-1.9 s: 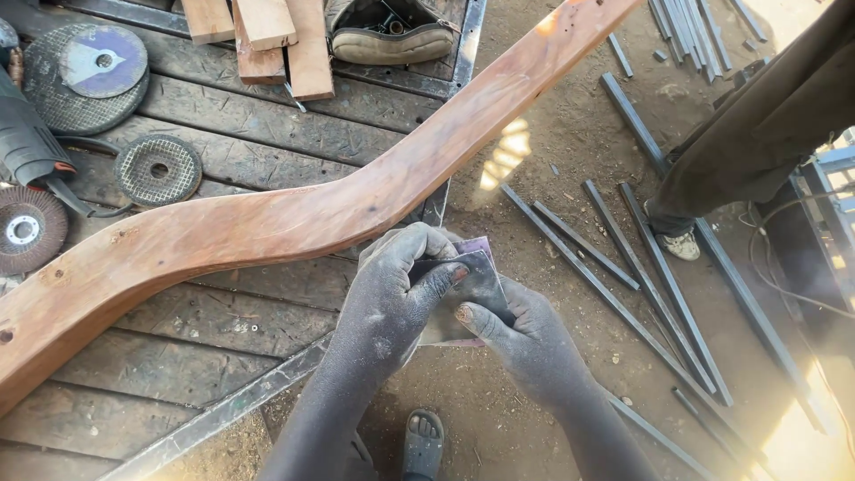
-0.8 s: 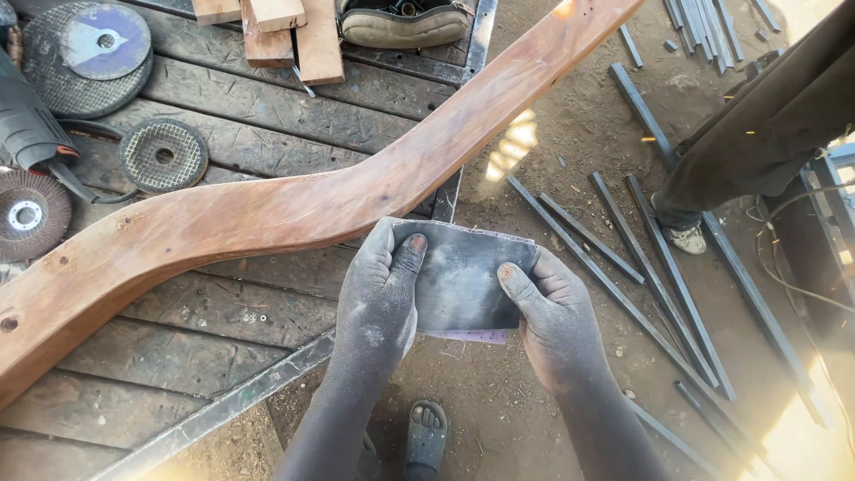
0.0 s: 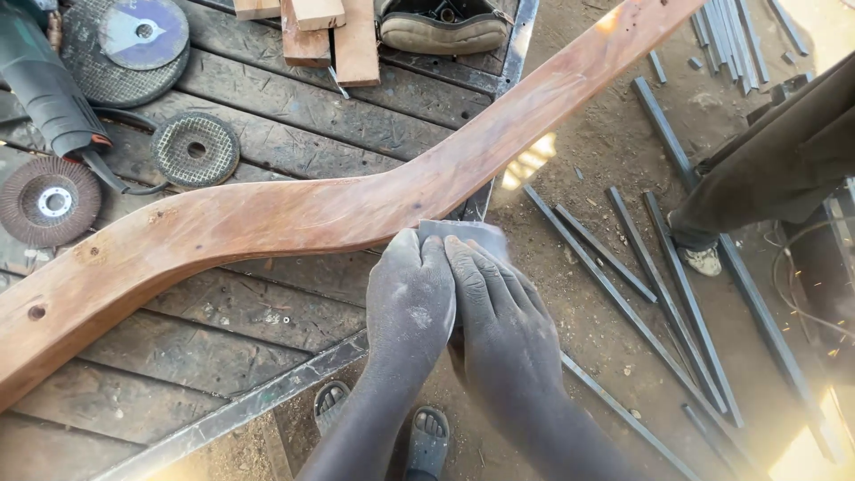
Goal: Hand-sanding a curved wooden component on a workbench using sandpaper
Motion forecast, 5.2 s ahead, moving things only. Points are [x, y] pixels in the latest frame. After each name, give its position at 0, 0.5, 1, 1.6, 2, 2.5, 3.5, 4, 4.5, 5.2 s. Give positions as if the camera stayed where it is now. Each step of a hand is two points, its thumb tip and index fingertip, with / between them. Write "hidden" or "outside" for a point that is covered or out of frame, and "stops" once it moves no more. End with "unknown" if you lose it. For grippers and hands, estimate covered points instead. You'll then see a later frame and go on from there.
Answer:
folded gray and purple sandpaper: [468, 261] [530, 142] [282, 258] [418, 204] [434, 201] [367, 251] [376, 230] [346, 190] [382, 177] [607, 86]
long curved wooden piece: [347, 214] [371, 216] [367, 223] [329, 228] [337, 221] [321, 222] [317, 226] [330, 246] [265, 250] [307, 246]
left hand: [432, 237]/[434, 261] [299, 182]/[294, 195] [171, 206]/[160, 238] [145, 209]/[144, 236] [152, 209]/[151, 236] [152, 208]/[149, 233] [199, 226]/[167, 221] [200, 294]/[168, 210] [261, 176]/[254, 199] [269, 171]/[261, 199]
right hand: [445, 321]/[449, 246] [508, 165]/[492, 131] [268, 283]/[248, 239] [353, 221]/[354, 186] [373, 217]/[367, 195] [321, 261]/[324, 230] [369, 273]/[340, 237] [342, 230]/[294, 210] [335, 231]/[317, 221] [559, 114]/[554, 87]

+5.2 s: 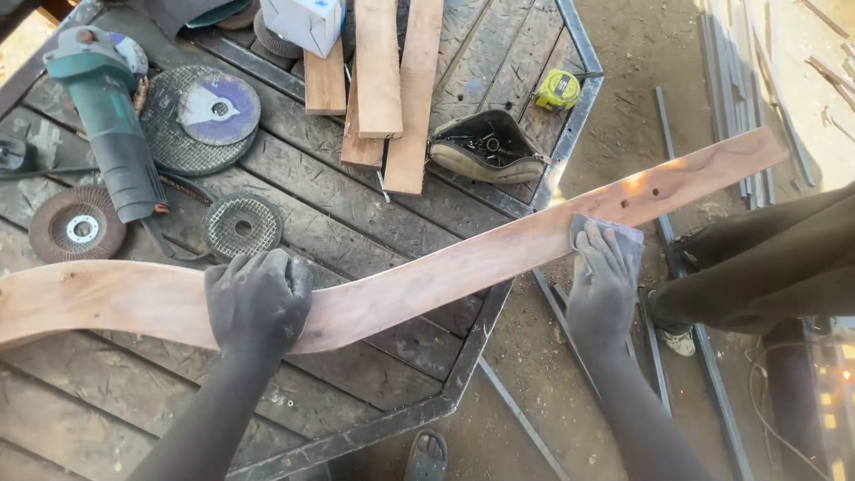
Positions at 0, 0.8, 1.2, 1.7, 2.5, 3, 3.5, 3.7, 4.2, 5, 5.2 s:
folded gray and purple sandpaper: [608, 247] [416, 265] [383, 288] [519, 256] [590, 238] [620, 278] [704, 267] [509, 306] [539, 299] [580, 319] [692, 282]
long curved wooden piece: [314, 321] [316, 317] [312, 310] [315, 319] [293, 313] [204, 394] [222, 394] [230, 393] [236, 387] [260, 386] [264, 381]
left hand: [296, 261]/[283, 280] [291, 259]/[283, 278] [291, 260]/[287, 280] [298, 264]/[289, 281] [411, 296]/[385, 255] [376, 354]/[345, 325] [395, 282]/[372, 312] [393, 288]/[377, 313] stops
right hand: [562, 258]/[563, 234] [391, 292]/[379, 267] [361, 328]/[346, 295] [505, 266]/[510, 237] [553, 247]/[550, 229] [577, 271]/[583, 261] [652, 261]/[666, 238] [480, 342]/[483, 303] [508, 328]/[513, 292] [530, 348]/[525, 318] [646, 298]/[644, 276]

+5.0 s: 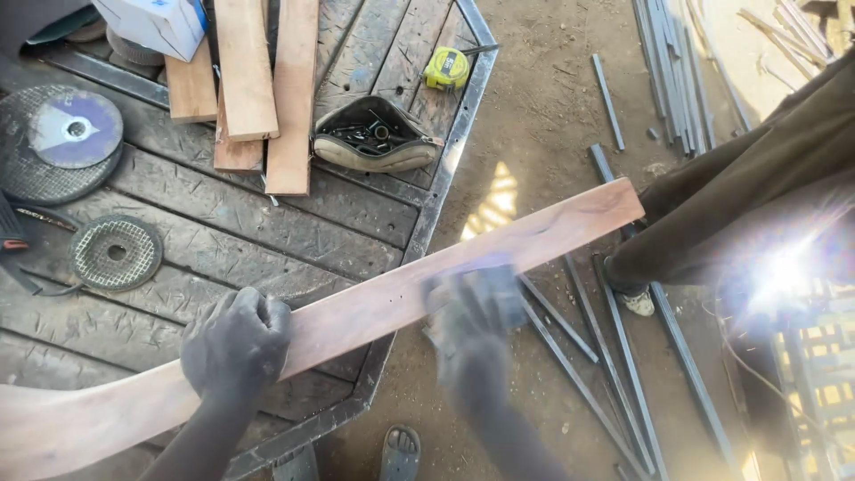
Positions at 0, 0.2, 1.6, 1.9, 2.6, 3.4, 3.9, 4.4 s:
folded gray and purple sandpaper: [476, 297] [583, 245] [639, 206] [594, 225] [635, 196] [625, 182] [508, 244] [382, 309]
long curved wooden piece: [127, 412] [130, 406] [330, 316] [332, 316] [328, 319] [323, 316] [329, 316] [297, 327]
right hand: [428, 332]/[418, 303] [543, 266]/[538, 244] [621, 218]/[608, 216] [572, 235]/[565, 212] [594, 195]/[593, 186] [610, 179]/[599, 169] [485, 275]/[468, 254] [372, 345]/[354, 330]

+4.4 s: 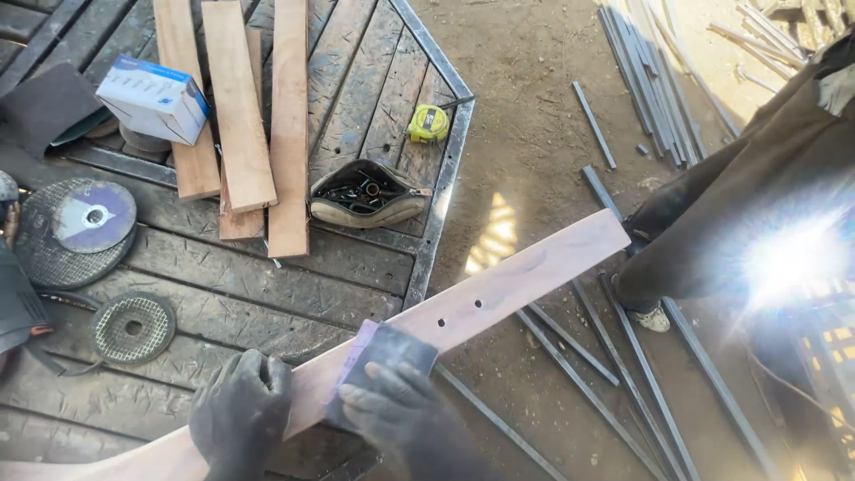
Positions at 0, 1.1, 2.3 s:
folded gray and purple sandpaper: [383, 371] [369, 381] [241, 446]
long curved wooden piece: [305, 394] outside outside
left hand: [272, 368]/[269, 386] [266, 362]/[266, 384] outside/[118, 456]
right hand: [376, 408]/[358, 395] [350, 418]/[338, 381] [231, 468]/[198, 439]

